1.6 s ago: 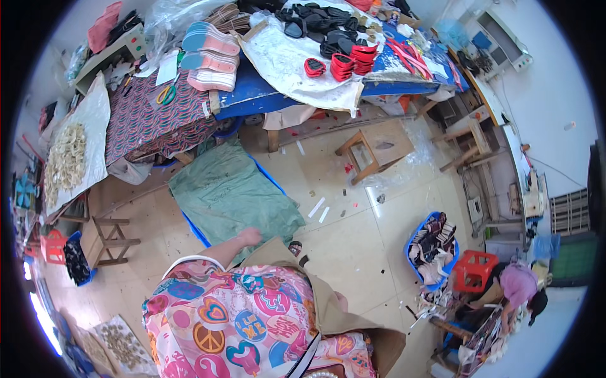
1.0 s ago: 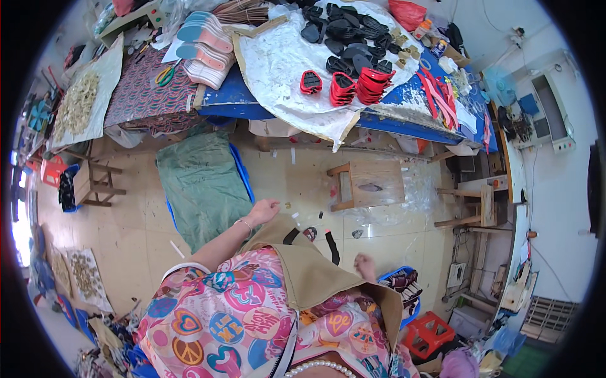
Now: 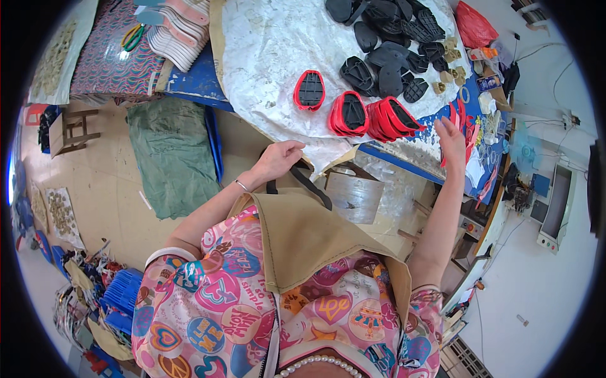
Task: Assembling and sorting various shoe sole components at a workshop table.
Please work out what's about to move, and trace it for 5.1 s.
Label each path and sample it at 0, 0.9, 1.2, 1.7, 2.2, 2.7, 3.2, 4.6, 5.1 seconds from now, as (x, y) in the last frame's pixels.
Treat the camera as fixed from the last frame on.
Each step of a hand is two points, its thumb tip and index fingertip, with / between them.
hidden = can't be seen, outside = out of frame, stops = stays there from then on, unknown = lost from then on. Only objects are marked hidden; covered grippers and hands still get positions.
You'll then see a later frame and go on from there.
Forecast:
medium stack of red-wrapped soles: (348, 114) (348, 117) (347, 119) (348, 122) (345, 134) (348, 144) (452, 114) (414, 170) (378, 161)
tall stack of red-wrapped soles: (392, 119) (392, 119) (392, 119) (392, 119) (392, 119) (392, 119) (392, 119) (389, 139) (341, 155)
left hand: (300, 152)/(300, 146) (344, 129)/(330, 111) (339, 126)/(329, 115) (334, 122)/(323, 118) (332, 115)/(330, 116) (326, 123)/(331, 125) (421, 123)/(421, 121) (384, 124)/(377, 124) (337, 136)/(336, 140)
right hand: (435, 122)/(441, 119) (357, 117)/(352, 115) (351, 121)/(353, 113) (351, 125)/(355, 114) (344, 146)/(359, 125) (359, 151)/(360, 138) (470, 109)/(455, 101) (432, 184)/(426, 163) (412, 185)/(405, 159)

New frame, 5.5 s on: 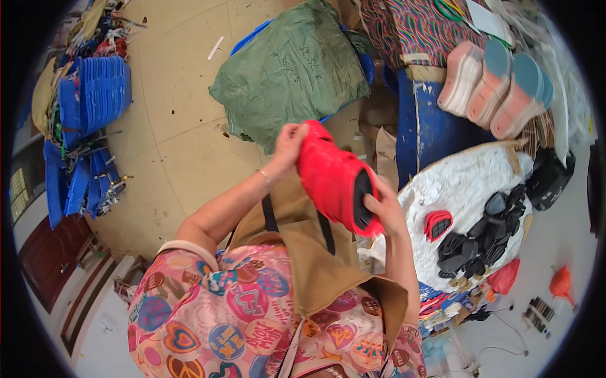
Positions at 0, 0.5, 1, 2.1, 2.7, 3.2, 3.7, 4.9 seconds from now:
medium stack of red-wrapped soles: (347, 192) (279, 160) (277, 173) (280, 140) (316, 107) (350, 66) (351, 66) (338, 67)
tall stack of red-wrapped soles: (319, 154) (275, 136) (274, 155) (281, 132) (290, 107) (321, 81) stops
left hand: (307, 127)/(305, 129) (267, 130)/(281, 135) (253, 147)/(270, 149) (267, 146)/(284, 149) (272, 115)/(281, 118) (300, 78)/(303, 87) (307, 78)/(305, 85) (334, 90)/(309, 86)
right hand: (363, 200)/(361, 168) (286, 168)/(288, 143) (314, 148)/(304, 136) (298, 158)/(279, 140) (327, 110)/(317, 93) (365, 68)/(360, 62) (369, 63)/(366, 69) (354, 62)/(358, 63)

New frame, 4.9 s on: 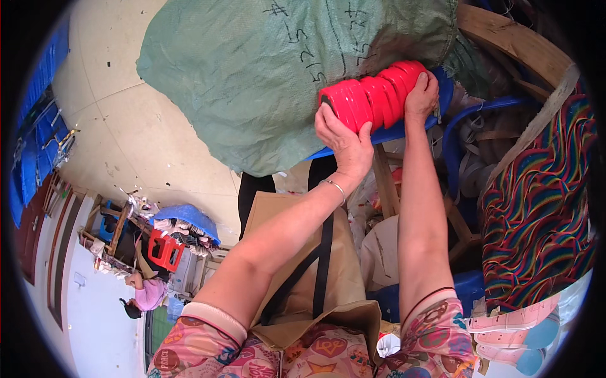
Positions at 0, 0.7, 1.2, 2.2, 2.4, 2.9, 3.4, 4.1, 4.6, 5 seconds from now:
medium stack of red-wrapped soles: (396, 87) (395, 97) (391, 95) (397, 121) stops
tall stack of red-wrapped soles: (347, 106) (345, 122) (345, 123) (354, 139) stops
short stack of red-wrapped soles: hidden hidden hidden (389, 329) (389, 329) (389, 329) (389, 329) (386, 307) (389, 301) (393, 302)
left hand: (365, 122)/(321, 102) (359, 143)/(320, 121) (355, 149)/(317, 123) (219, 240)/(220, 223) unknown
right hand: (422, 72)/(425, 71) (402, 96)/(425, 84) (394, 94)/(420, 80) (314, 266)/(311, 266) (308, 282)/(303, 281) (327, 322)/(325, 318) (380, 309)/(379, 304) (398, 302)/(391, 299) (387, 297)/(388, 287) (385, 292)/(387, 283)

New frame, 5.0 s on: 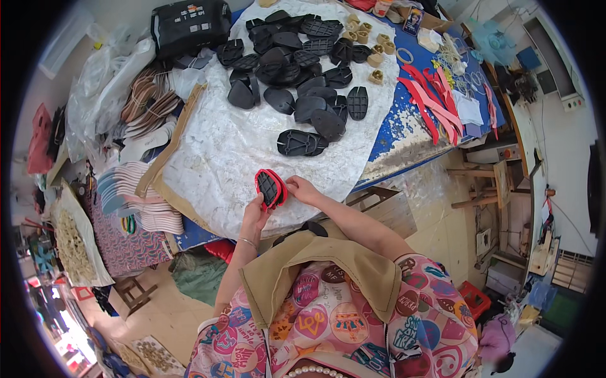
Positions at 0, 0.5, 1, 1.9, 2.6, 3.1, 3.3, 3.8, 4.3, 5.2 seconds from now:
short stack of red-wrapped soles: (271, 189) (239, 192) (225, 204) (410, 133) stops
left hand: (261, 192)/(267, 191) (229, 198)/(235, 192) (217, 207)/(215, 200) (351, 139)/(345, 135) (351, 75)/(349, 61) (352, 62)/(349, 54) (344, 59)/(341, 52) (312, 120)/(319, 104) (306, 107)/(304, 92) (298, 92)/(290, 83)
right hand: (286, 185)/(285, 183) (288, 195)/(283, 184) (299, 199)/(298, 186) (408, 133)/(406, 120) (362, 73)/(374, 50) (363, 71)/(379, 51) (362, 73)/(377, 53) (363, 72)/(377, 53) (393, 60)/(394, 50) (420, 36)/(418, 30)

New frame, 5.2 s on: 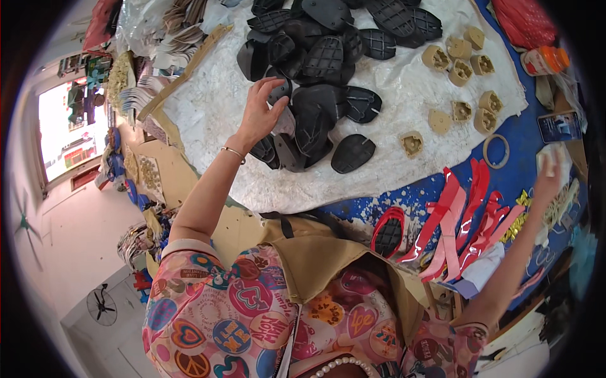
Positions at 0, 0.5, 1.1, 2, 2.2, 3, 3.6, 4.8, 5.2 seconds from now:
red strip with pink backing: (434, 215) (434, 215) (435, 221) (407, 233) (410, 233) (410, 256) (451, 374) (350, 300) (354, 305)
black plastic platform sole: (277, 87) (277, 87) (277, 87) (277, 87) (277, 87) (277, 87) hidden (254, 54) (237, 80)
left hand: (284, 101)/(283, 83) (280, 144)/(280, 130) (352, 214)/(359, 211) (392, 232)/(400, 228) (393, 235)/(400, 230) (405, 224)/(409, 222) (446, 176)/(447, 172) (238, 61)/(251, 55) (230, 88)/(237, 78)
right hand: (547, 157)/(554, 149) (455, 229)/(458, 227) (436, 211)/(443, 214) (396, 231)/(407, 230) (398, 231)/(404, 229) (410, 247)/(415, 246) outside (367, 293)/(354, 288) (363, 294)/(359, 287)

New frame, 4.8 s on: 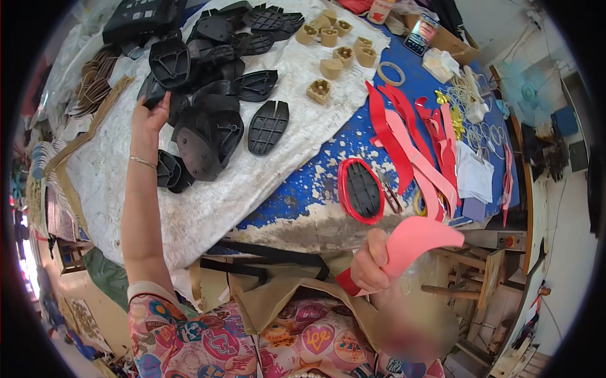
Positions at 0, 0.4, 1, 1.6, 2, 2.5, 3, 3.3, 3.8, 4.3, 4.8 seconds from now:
red strip with pink backing: (402, 246) (403, 268) (384, 264) (354, 272) (381, 270) (422, 287) (418, 281) (353, 251) (343, 220) (311, 213) (305, 218)
black plastic platform sole: (153, 93) (138, 111) (154, 136) (124, 147) (214, 181) (260, 205) (268, 226) (286, 223) (293, 229) (290, 233) (290, 234)
left hand: (140, 91)/(152, 86) (133, 101)/(140, 99) (130, 133)/(147, 125) (131, 146)/(121, 142) (212, 190)/(214, 175) (259, 208)/(245, 175) (259, 211)/(254, 199) (270, 209)/(269, 198) (286, 211)/(290, 192) (296, 221)/(296, 200) (290, 213)/(294, 206)
right hand: (406, 249)/(384, 263) (400, 277)/(385, 276) (380, 274)/(365, 268) (358, 272)/(344, 267) (392, 246)/(378, 242) (450, 274)/(437, 266) (424, 263)/(423, 258) (361, 239)/(359, 233) (343, 206)/(342, 205) (308, 199)/(310, 200) (295, 202)/(298, 204)

